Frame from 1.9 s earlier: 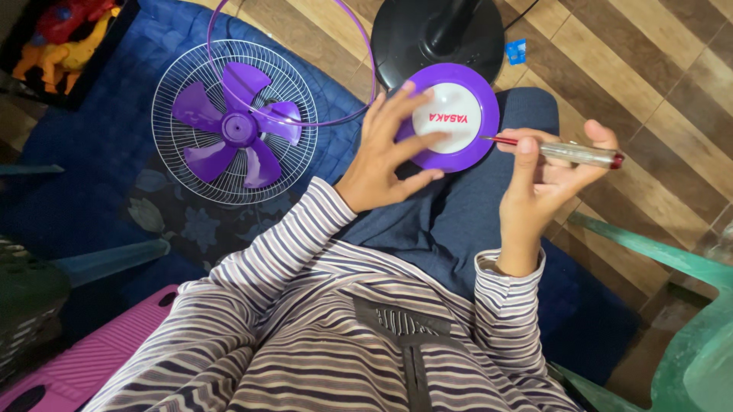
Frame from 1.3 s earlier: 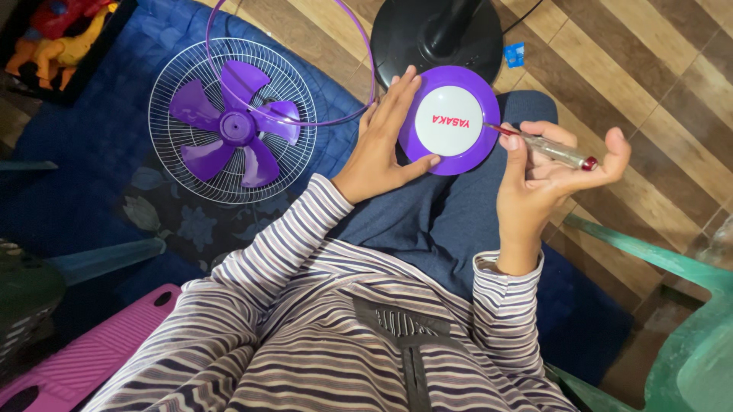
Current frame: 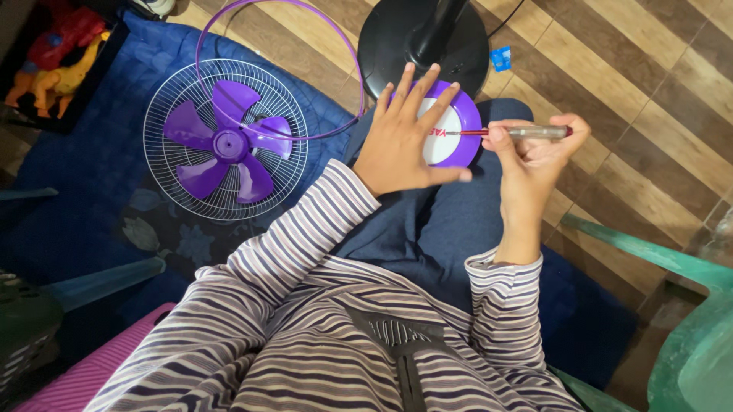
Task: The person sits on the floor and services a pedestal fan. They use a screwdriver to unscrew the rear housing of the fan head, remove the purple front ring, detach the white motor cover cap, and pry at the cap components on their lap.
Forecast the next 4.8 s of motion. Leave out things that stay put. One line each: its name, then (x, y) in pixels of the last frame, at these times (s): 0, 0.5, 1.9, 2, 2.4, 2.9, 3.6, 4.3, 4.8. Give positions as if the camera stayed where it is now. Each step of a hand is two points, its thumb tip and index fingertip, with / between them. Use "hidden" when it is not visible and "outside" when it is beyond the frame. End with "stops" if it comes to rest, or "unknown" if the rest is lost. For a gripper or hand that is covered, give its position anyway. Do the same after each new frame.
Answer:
purple plastic hub ring: (440, 129) (395, 88) (427, 187) (426, 187) (426, 185) (424, 181) (430, 140) (438, 139) (437, 137)
white YASAKA cap: (439, 130) (398, 93) (423, 191) (421, 190) (421, 190) (419, 186) (427, 145) (436, 145) (435, 144)
clear and red tester screwdriver: (513, 133) (530, 158) (484, 166) (481, 167) (487, 172) (483, 164) (499, 161) stops
left hand: (467, 179)/(456, 84) (357, 89)/(411, 54) (434, 176)/(438, 160) (434, 175)/(438, 159) (432, 173)/(437, 157) (429, 168)/(435, 151) (419, 120)/(418, 103) (430, 131)/(431, 109) (427, 128)/(426, 110)
right hand: (497, 124)/(550, 117) (536, 152)/(578, 101) (459, 188)/(459, 162) (458, 188)/(458, 163) (453, 183)/(465, 162) (452, 175)/(465, 157) (469, 164)/(471, 142) (468, 158)/(478, 138) (466, 156)/(475, 140)

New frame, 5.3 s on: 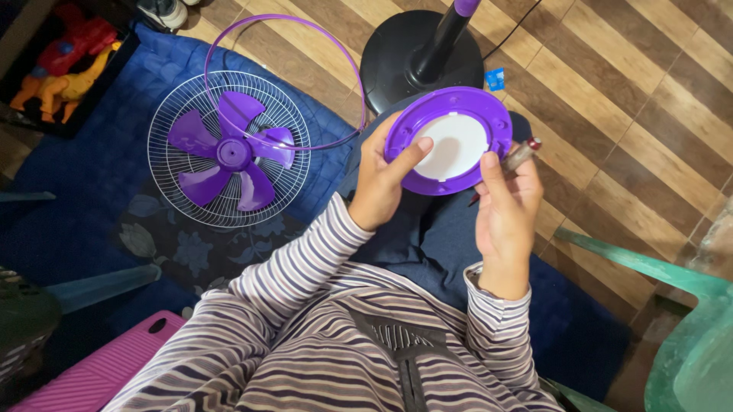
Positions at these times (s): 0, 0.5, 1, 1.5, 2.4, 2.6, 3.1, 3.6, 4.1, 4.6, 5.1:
purple plastic hub ring: (448, 141) (440, 180) (429, 189) (427, 190) (418, 185) (415, 184) (415, 182) (420, 175) (428, 166) (442, 185) (404, 238)
white YASAKA cap: (449, 147) (437, 185) (424, 195) (421, 196) (414, 190) (413, 189) (415, 183) (419, 174) (487, 147) (525, 133) (480, 140)
clear and red tester screwdriver: (511, 164) (505, 162) (483, 172) (478, 177) (468, 152) (465, 146) (458, 136) (487, 138) (548, 147) (590, 150) (550, 134)
left hand: (429, 143)/(429, 116) (440, 168)/(440, 151) (438, 179)/(442, 163) (432, 177)/(436, 165) (425, 170)/(426, 154) (423, 168)/(422, 153) (413, 159)/(423, 142) (417, 153)/(422, 132) (414, 138)/(427, 122) (458, 157)/(452, 134) (420, 238)/(440, 196)
right hand: (491, 155)/(495, 136) (469, 172)/(479, 153) (445, 181)/(454, 163) (438, 180)/(449, 170) (428, 173)/(443, 152) (425, 167)/(448, 142) (438, 148)/(449, 133) (467, 146)/(459, 137) (524, 145)/(522, 134) (565, 136)/(565, 122) (521, 128)/(519, 114)

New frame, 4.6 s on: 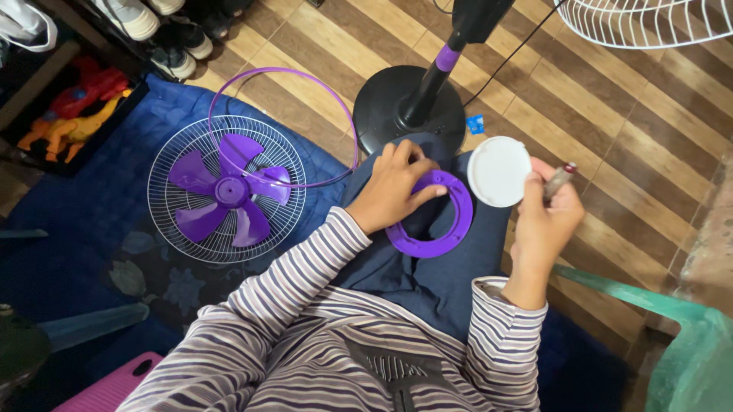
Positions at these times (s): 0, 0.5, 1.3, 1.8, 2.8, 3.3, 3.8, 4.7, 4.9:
purple plastic hub ring: (429, 214) (397, 264) stops
white YASAKA cap: (499, 172) (461, 177) (462, 100) (460, 98) (457, 97) (459, 96) (460, 96) (445, 94) (447, 96)
clear and red tester screwdriver: (554, 185) (519, 172) (537, 94) (550, 121) (492, 114) (487, 117) (487, 118) (483, 112) (480, 112)
left hand: (442, 192)/(437, 172) (411, 266)/(428, 228) (433, 52)/(498, 57) (434, 56)/(493, 58) (427, 58)/(485, 50) (427, 55)/(490, 48) (427, 55)/(493, 50) (412, 55)/(478, 47) (416, 56)/(481, 53)
right hand: (533, 174)/(532, 162) (495, 167)/(493, 156) (517, 80)/(515, 80) (594, 109)/(554, 86) (476, 96)/(493, 100) (469, 98)/(486, 101) (465, 99)/(483, 102) (459, 98)/(500, 99) (456, 100)/(495, 102)

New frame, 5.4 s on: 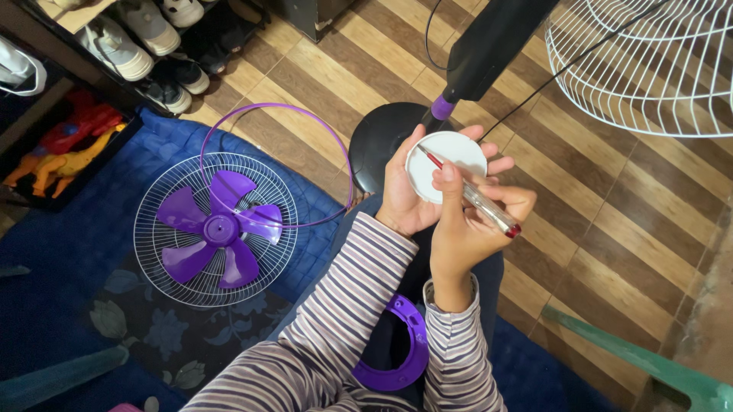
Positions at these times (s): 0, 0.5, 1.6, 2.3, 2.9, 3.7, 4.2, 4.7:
white YASAKA cap: (446, 167) (444, 167) (453, 168) (448, 161) (444, 161) (431, 157) stops
clear and red tester screwdriver: (471, 192) (470, 192) (500, 195) (503, 186) (495, 179) (485, 179) stops
left hand: (417, 123)/(482, 127) (416, 125)/(478, 128) (433, 128)/(491, 131) (444, 139)/(475, 128) (434, 137)/(472, 127) (407, 127)/(458, 118) stops
right hand: (449, 172)/(486, 190) (452, 169)/(486, 189) (483, 172)/(507, 180) (483, 158)/(495, 167) (477, 158)/(488, 161) (470, 158)/(478, 159) stops

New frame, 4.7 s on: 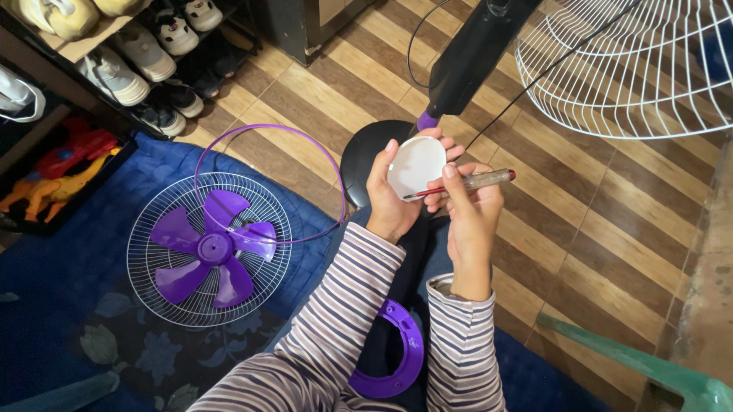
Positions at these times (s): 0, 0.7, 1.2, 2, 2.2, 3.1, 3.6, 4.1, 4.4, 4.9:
white YASAKA cap: (417, 167) (426, 166) (441, 153) (453, 179) (444, 186) (402, 270) stops
clear and red tester screwdriver: (465, 184) (494, 179) (535, 187) (534, 183) (530, 186) (461, 248) (464, 272) (461, 254) stops
left hand: (390, 140)/(439, 130) (410, 144)/(441, 122) (425, 141)/(430, 136) (437, 163)/(457, 160) (432, 173)/(449, 176) (402, 284)/(387, 238) (397, 283)/(383, 252) (396, 281)/(386, 249) stops
right hand: (450, 168)/(457, 168) (491, 166)/(491, 162) (539, 171)/(538, 171) (556, 177)/(543, 154) (546, 182)/(539, 158) (434, 246)/(458, 233) (431, 266)/(465, 258) (434, 268)/(505, 249) (428, 258)/(507, 243) (427, 257)/(506, 244)

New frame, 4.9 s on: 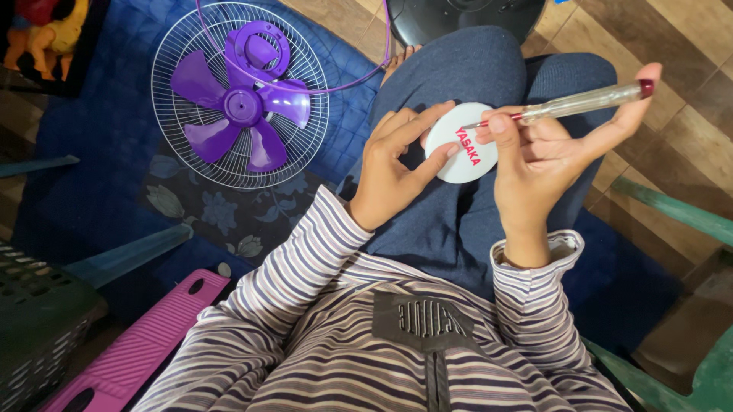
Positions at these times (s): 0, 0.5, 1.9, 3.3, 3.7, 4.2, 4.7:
white YASAKA cap: (463, 143) (463, 141) (463, 141) (463, 140) (464, 134) (465, 134) (438, 116)
clear and red tester screwdriver: (555, 108) (547, 155) (504, 196) (513, 192) (527, 180) (535, 174) (542, 193)
left hand: (453, 151)/(449, 104) (451, 148)/(444, 101) (450, 151)/(446, 103) (450, 146)/(448, 100) (460, 116)/(452, 102) (464, 142)/(466, 91) (415, 101)/(403, 100)
right hand: (503, 116)/(644, 93) (496, 138)/(527, 130) (465, 153)/(480, 151) (477, 152)/(487, 152) (491, 139)/(499, 142) (503, 132)/(508, 131) (510, 146)/(526, 148)

